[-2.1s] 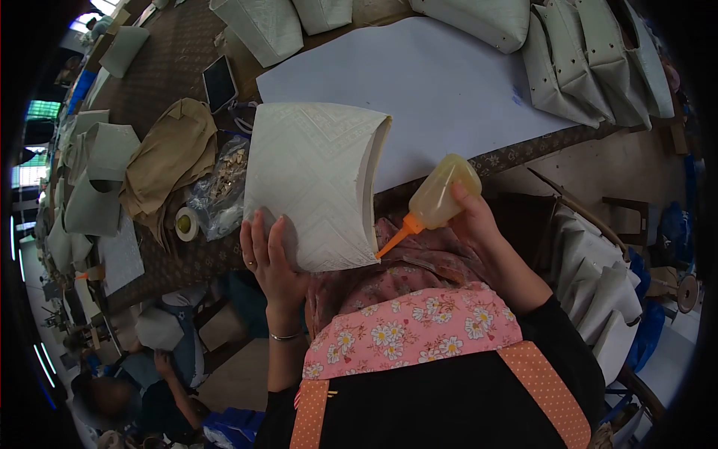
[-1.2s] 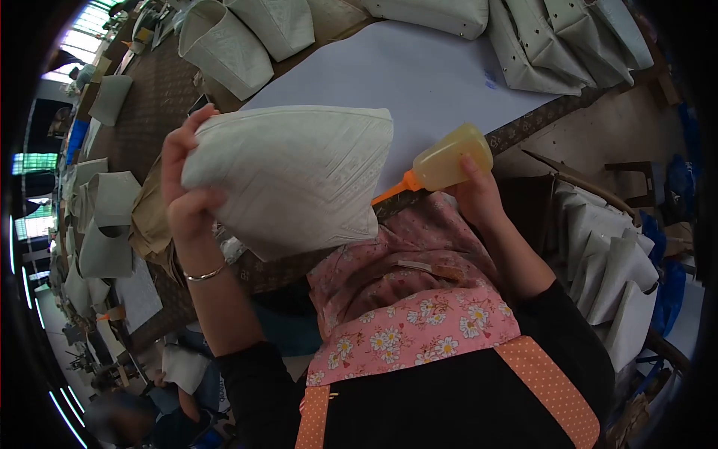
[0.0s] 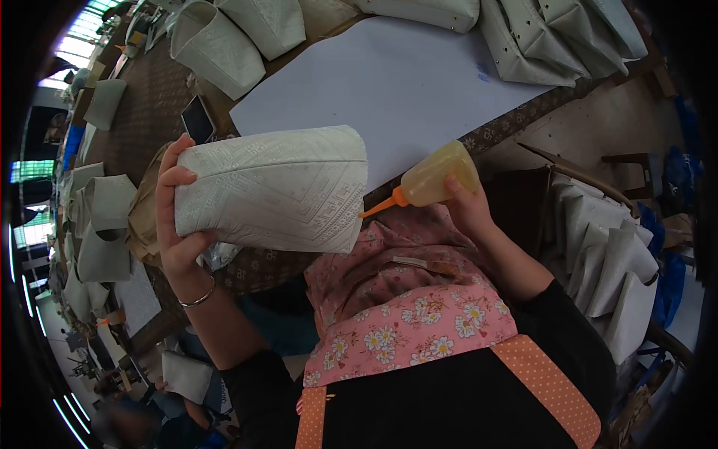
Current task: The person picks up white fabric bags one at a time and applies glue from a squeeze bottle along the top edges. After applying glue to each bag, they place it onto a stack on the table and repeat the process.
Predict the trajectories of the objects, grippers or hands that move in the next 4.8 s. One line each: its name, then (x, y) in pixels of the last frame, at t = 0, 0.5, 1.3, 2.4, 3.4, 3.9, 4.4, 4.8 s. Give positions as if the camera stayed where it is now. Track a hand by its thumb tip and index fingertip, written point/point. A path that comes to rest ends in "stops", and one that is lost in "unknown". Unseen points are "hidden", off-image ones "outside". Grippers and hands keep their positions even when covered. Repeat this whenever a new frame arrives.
glue squeeze bottle with orange nozzle: (435, 177) (455, 150) (443, 143) (418, 207) (458, 107) (447, 119) stops
white embossed fabric bag: (275, 189) (269, 183) (298, 206) hidden (202, 195) (176, 82) (223, 30) (216, 51)
left hand: (204, 241)/(194, 175) (228, 255)/(174, 223) (282, 259)/(251, 267) unknown
right hand: (448, 177)/(442, 156) (482, 147)/(446, 137) (461, 146)/(458, 127) (431, 197)/(416, 190) (487, 100)/(446, 93) (477, 113)/(444, 105) (477, 113)/(440, 107) (474, 112)/(437, 107)

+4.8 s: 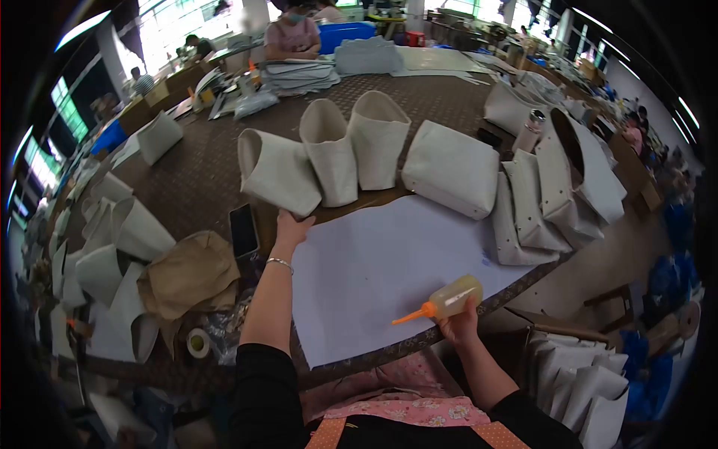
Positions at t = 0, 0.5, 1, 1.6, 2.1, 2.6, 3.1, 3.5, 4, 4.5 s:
white embossed fabric bag: (279, 172) (257, 193) (257, 193) (295, 161) (284, 168) stops
white embossed fabric bag: (131, 311) (131, 311) (131, 311) (131, 311) (131, 311) (131, 311) (105, 289) (124, 286) (317, 331) hidden
left hand: (306, 218)/(293, 210) (145, 306)/(146, 309) (270, 227)/(263, 219) (302, 209)/(292, 199) (283, 223)/(276, 209) (235, 268)/(228, 254) (231, 293)/(223, 277) (251, 310)/(242, 293) (276, 333)/(265, 313) unknown

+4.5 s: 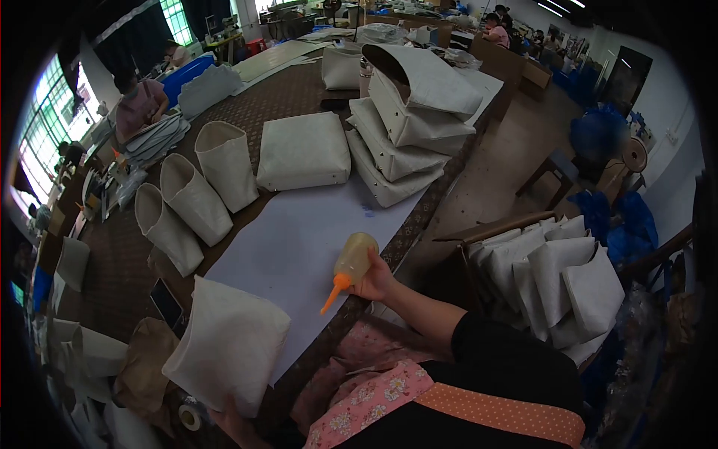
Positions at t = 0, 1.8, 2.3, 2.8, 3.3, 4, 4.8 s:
glue squeeze bottle with orange nozzle: (353, 262) (310, 273) (328, 302) (341, 273) (336, 272) (334, 312) (352, 316)
white embossed fabric bag: hidden hidden (232, 360) (265, 353) (262, 354) (261, 354) (268, 346)
right hand: (374, 247)/(343, 255) (311, 272)/(310, 252) (337, 293)/(326, 286) (351, 273)/(345, 255) (345, 267)/(341, 255) (337, 301)/(331, 299) (360, 305)/(350, 306)

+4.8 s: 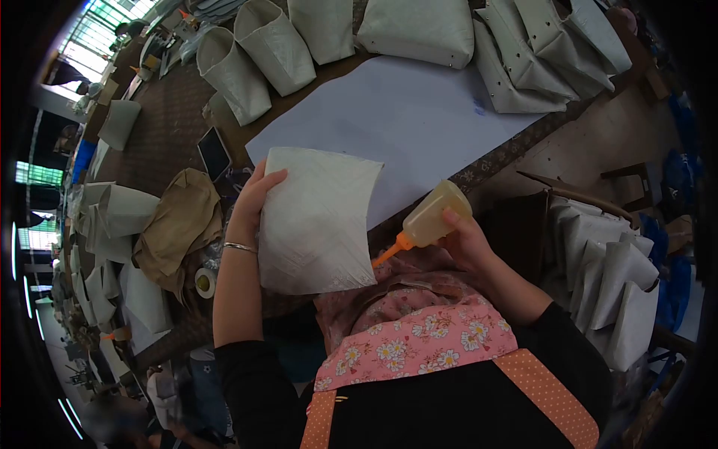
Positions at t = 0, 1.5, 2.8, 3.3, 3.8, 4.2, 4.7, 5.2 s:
glue squeeze bottle with orange nozzle: (434, 216) (411, 149) (447, 175) (437, 173) (423, 209) (428, 234) (433, 205) (452, 208)
white embossed fabric bag: (317, 220) (274, 205) hidden (307, 235) stops
left hand: (280, 171)/(279, 157) (220, 261)/(203, 207) unknown
right hand: (450, 207)/(434, 203) (410, 157)/(422, 127) (458, 190)/(469, 152) (454, 169)/(451, 156) (435, 197)/(425, 192) (440, 220)/(426, 220) (445, 213)/(446, 182) (478, 198)/(440, 190)

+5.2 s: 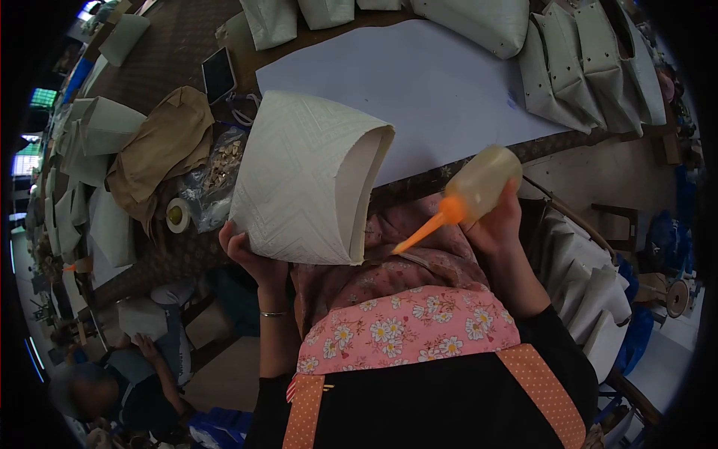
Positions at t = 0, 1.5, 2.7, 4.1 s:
glue squeeze bottle with orange nozzle: (479, 187) (487, 130) (474, 140) (454, 165)
white embossed fabric bag: (307, 177) (214, 22) stops
white embossed fabric bag: (111, 229) (102, 221) (293, 158) (297, 156)
left hand: (276, 228)/(245, 235) (118, 223)/(103, 221) (238, 143)/(236, 105) (245, 159)/(237, 106)
right hand: (510, 185)/(470, 165) (514, 133)/(487, 116) (512, 151)/(481, 118) (471, 165)/(469, 146)

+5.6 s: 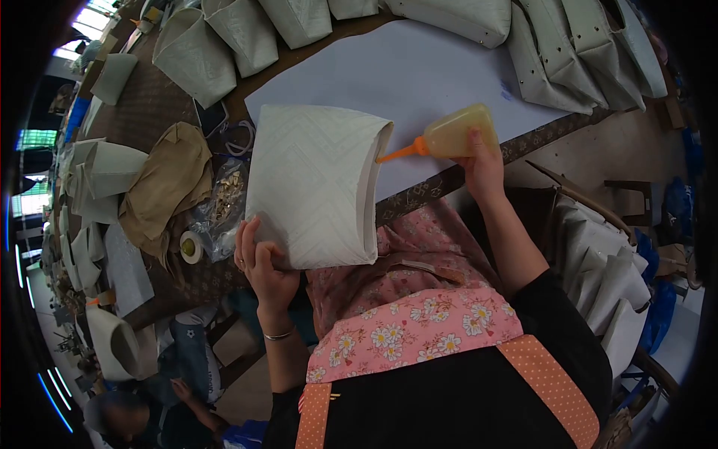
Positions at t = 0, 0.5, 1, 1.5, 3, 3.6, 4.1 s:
glue squeeze bottle with orange nozzle: (455, 134) (442, 167) (453, 193) (476, 175) (445, 130) (479, 151) (474, 134)
white embossed fabric bag: (315, 185) (317, 186) (319, 186) (318, 155) (298, 156) (296, 160) (319, 177)
right hand: (478, 126)/(467, 120) (461, 154)/(445, 151) (475, 184)/(449, 174) (501, 174)/(476, 162) (454, 129)/(460, 107) (503, 154)/(476, 138) (491, 138)/(488, 124)

